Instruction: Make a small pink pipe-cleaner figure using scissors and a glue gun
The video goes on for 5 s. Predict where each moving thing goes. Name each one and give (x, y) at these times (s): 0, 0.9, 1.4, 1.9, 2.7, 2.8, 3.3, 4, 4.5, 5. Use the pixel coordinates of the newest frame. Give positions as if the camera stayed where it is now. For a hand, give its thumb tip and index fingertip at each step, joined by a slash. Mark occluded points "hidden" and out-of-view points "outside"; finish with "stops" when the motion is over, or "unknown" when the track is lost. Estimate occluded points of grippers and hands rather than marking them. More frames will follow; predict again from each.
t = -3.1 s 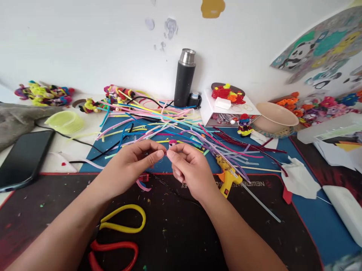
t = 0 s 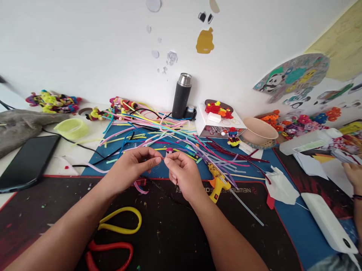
scissors with red and yellow handles: (104, 233) (104, 233) (104, 233) (104, 233) (104, 233) (104, 233) (104, 233) (104, 233) (102, 237) (111, 239)
tiny pink pipe-cleaner piece: (163, 158) (163, 160) (162, 159) (162, 159) (162, 159) (162, 159) (162, 160) (152, 150) (147, 147) (142, 144)
left hand: (165, 158)/(161, 162) (167, 160)/(161, 164) (165, 157)/(159, 162) (165, 157)/(160, 162) (165, 158)/(159, 163) (166, 158)/(160, 163) (164, 159)/(160, 162) (156, 150)/(151, 155) (152, 146)/(147, 150) (148, 145)/(143, 148)
right hand: (164, 157)/(167, 161) (162, 157)/(166, 162) (160, 160)/(164, 164) (159, 160)/(164, 164) (161, 160)/(165, 164) (162, 159)/(165, 163) (161, 159)/(166, 163) (153, 168)/(156, 173) (104, 263)/(116, 224) (113, 269)/(121, 233)

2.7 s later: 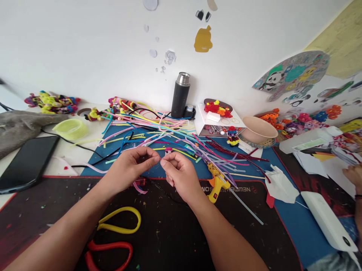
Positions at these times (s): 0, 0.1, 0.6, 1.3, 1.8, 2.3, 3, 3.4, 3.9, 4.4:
scissors with red and yellow handles: (103, 233) (103, 233) (103, 233) (103, 233) (100, 237) (109, 240) (177, 206) (161, 192) (155, 187) (164, 186)
tiny pink pipe-cleaner piece: (161, 159) (161, 159) (161, 159) (151, 149) (146, 146) (141, 143) (121, 128) (132, 137) (136, 142) (144, 149)
left hand: (164, 157)/(158, 163) (164, 157)/(158, 163) (163, 159)/(159, 161) (154, 150)/(150, 155) (150, 146)/(146, 150) (146, 144)/(142, 148) (120, 129)/(118, 134) (134, 137)/(131, 141) (140, 139)/(137, 145) (149, 150)/(144, 155)
right hand: (159, 160)/(163, 164) (160, 158)/(164, 163) (160, 159)/(164, 163) (152, 168)/(155, 172) (103, 263)/(115, 224) (112, 268)/(120, 233) (188, 211)/(159, 197) (158, 185)/(146, 183) (155, 182)/(142, 179) (148, 179)/(149, 180)

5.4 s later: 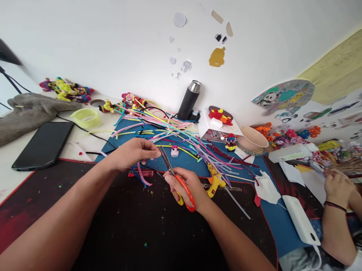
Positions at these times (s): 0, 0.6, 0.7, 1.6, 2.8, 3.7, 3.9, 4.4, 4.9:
scissors with red and yellow handles: (177, 180) (177, 181) (177, 181) (177, 179) (177, 182) (172, 176) (168, 173) stops
tiny pink pipe-cleaner piece: (161, 153) (161, 154) (161, 155) (161, 155) (162, 157) (162, 143) (163, 144) (165, 146) (165, 146)
left hand: (164, 155)/(157, 159) (164, 158)/(157, 162) (164, 158)/(157, 162) (163, 157)/(158, 162) (164, 158)/(159, 162) (165, 143)/(158, 147) (165, 143)/(159, 147) (166, 146)/(161, 150) (165, 147)/(161, 151)
right hand: (164, 176)/(164, 180) (163, 177)/(168, 185) (163, 177)/(169, 185) (164, 176)/(171, 185) (163, 179)/(171, 187) (167, 165)/(160, 173) (163, 163)/(157, 172) (162, 160)/(161, 173) (162, 160)/(162, 174)

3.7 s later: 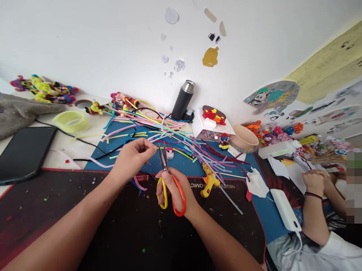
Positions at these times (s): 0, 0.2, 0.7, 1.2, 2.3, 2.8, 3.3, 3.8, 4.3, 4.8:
scissors with red and yellow handles: (168, 181) (164, 178) (165, 178) (164, 176) (164, 180) (164, 179) (168, 184) (144, 211) (146, 209) (146, 209)
tiny pink pipe-cleaner piece: (157, 148) (158, 148) (160, 150) (160, 150) (159, 154) (158, 154) (149, 141) (150, 144) (161, 151) (162, 155)
left hand: (160, 148)/(152, 152) (160, 148)/(154, 152) (161, 150)/(156, 154) (160, 151)/(156, 155) (158, 154)/(155, 158) (157, 155)/(154, 158) (151, 142)/(146, 145) (158, 144)/(146, 149) (168, 154)/(158, 157) (168, 155)/(159, 159)
right hand: (163, 170)/(156, 178) (159, 168)/(153, 177) (158, 166)/(157, 178) (157, 166)/(158, 179) (154, 169)/(158, 181) (150, 168)/(158, 181) (154, 177)/(158, 183) (140, 212)/(141, 203) (163, 150)/(161, 153) (163, 154)/(163, 158)

